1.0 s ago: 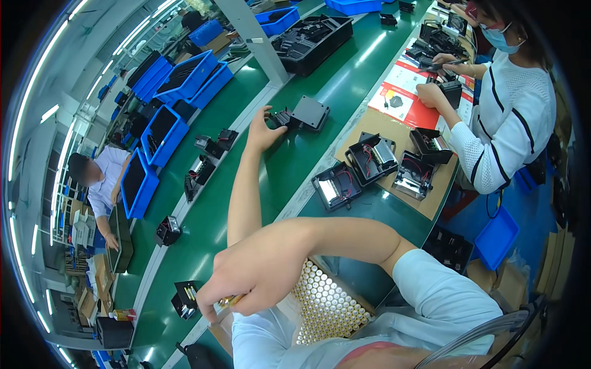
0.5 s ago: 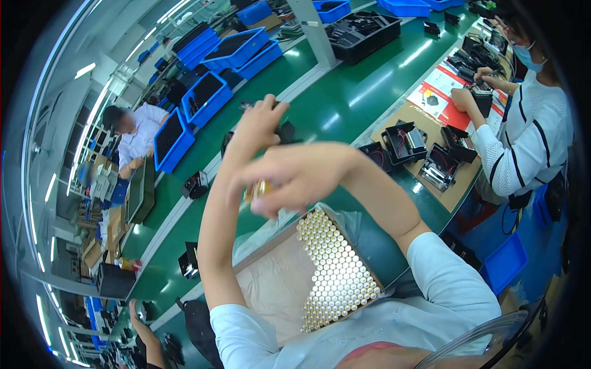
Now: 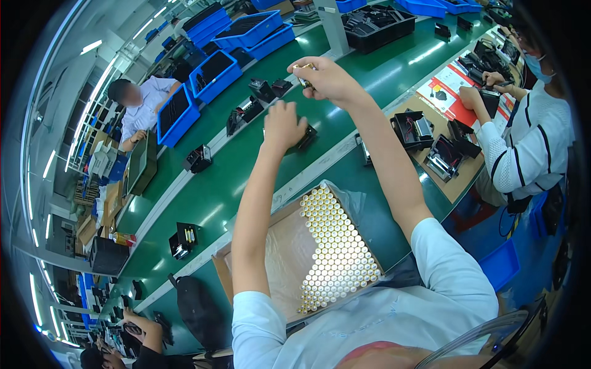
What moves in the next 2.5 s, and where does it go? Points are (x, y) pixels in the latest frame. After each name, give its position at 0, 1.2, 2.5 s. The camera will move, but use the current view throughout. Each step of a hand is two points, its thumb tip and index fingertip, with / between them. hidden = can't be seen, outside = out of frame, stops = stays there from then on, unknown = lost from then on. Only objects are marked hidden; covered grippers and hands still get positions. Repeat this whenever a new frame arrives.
black plastic device housing: (297, 137) (279, 145) (276, 144)
bunch of gold batteries: (302, 77) (271, 120) (280, 137)
left hand: (310, 129)/(303, 113) (264, 135)/(263, 132) (283, 142)/(265, 129)
right hand: (293, 72)/(290, 75) (263, 129)/(256, 123) (275, 121)/(276, 117)

